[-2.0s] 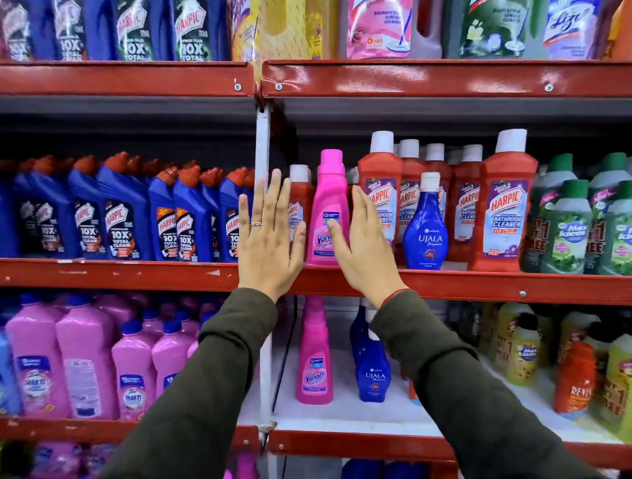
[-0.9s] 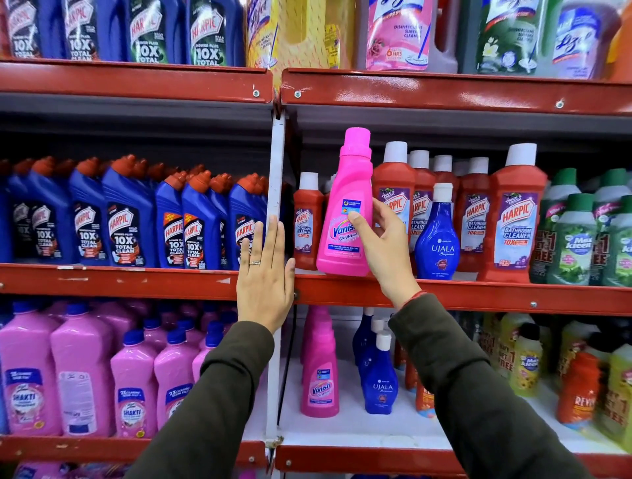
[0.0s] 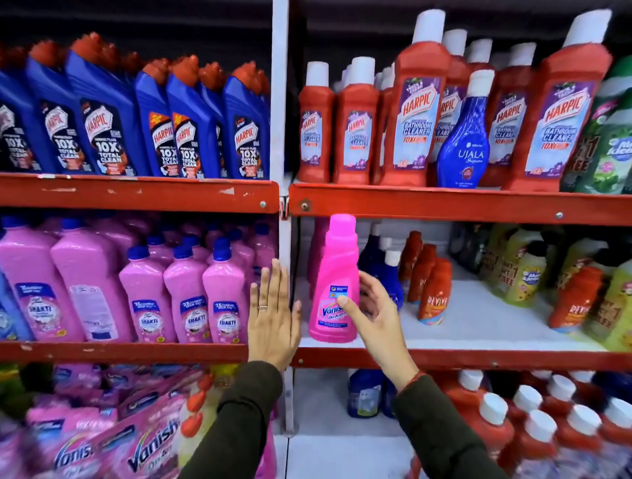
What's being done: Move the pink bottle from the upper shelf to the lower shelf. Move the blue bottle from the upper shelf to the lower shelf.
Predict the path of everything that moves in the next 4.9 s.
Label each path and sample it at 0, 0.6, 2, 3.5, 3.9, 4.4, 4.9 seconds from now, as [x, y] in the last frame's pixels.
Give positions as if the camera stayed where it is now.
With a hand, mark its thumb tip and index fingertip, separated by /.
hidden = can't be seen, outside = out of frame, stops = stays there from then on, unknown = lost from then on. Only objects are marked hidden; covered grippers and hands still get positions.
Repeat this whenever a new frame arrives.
pink Vanish bottle: [336, 283] [331, 297] stops
blue Ujala bottle: [467, 138] [467, 138] [467, 138] [492, 158] [438, 272] [412, 301] [411, 303]
left hand: [292, 300]/[277, 264] [305, 320]/[284, 289] [391, 208]/[372, 169] [395, 186]/[385, 145] [368, 260]/[357, 223] [356, 326]/[341, 295] [355, 327]/[341, 295]
right hand: [341, 297]/[351, 272] [334, 311]/[342, 291] [444, 217]/[466, 185] [496, 162]/[489, 143] [436, 277]/[430, 254] [410, 310]/[412, 291] [405, 313]/[407, 293]

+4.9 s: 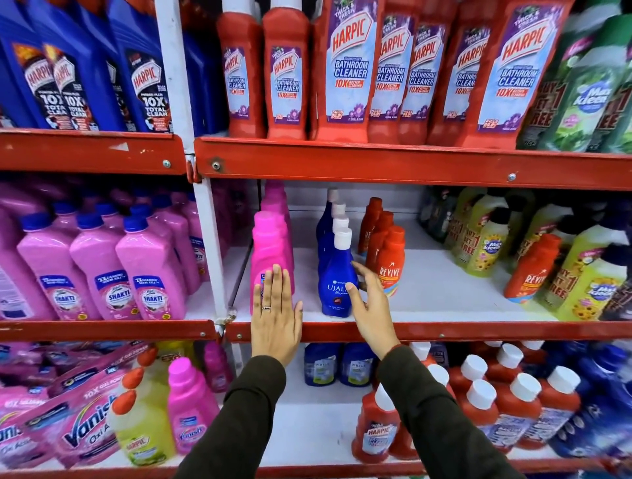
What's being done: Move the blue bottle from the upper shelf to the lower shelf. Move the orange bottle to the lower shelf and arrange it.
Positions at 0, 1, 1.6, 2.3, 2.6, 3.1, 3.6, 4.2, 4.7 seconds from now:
orange Revive bottle: [531, 269] [531, 269] [524, 269] [411, 276] [400, 279] [405, 281] [399, 282] stops
left hand: [295, 301]/[275, 268] [353, 297]/[340, 266] [353, 297]/[339, 265] [353, 297]/[340, 265] [353, 297]/[343, 265] [392, 289]/[371, 268] [381, 274]/[385, 278] [384, 290]/[382, 271] [317, 274]/[331, 275]
right hand: [349, 286]/[353, 264] [506, 262]/[534, 244] [518, 260]/[534, 254] [401, 267]/[422, 252] [389, 270]/[410, 256] [430, 269]/[410, 269] [425, 271]/[399, 270] [431, 283]/[426, 269] [373, 277]/[351, 277]

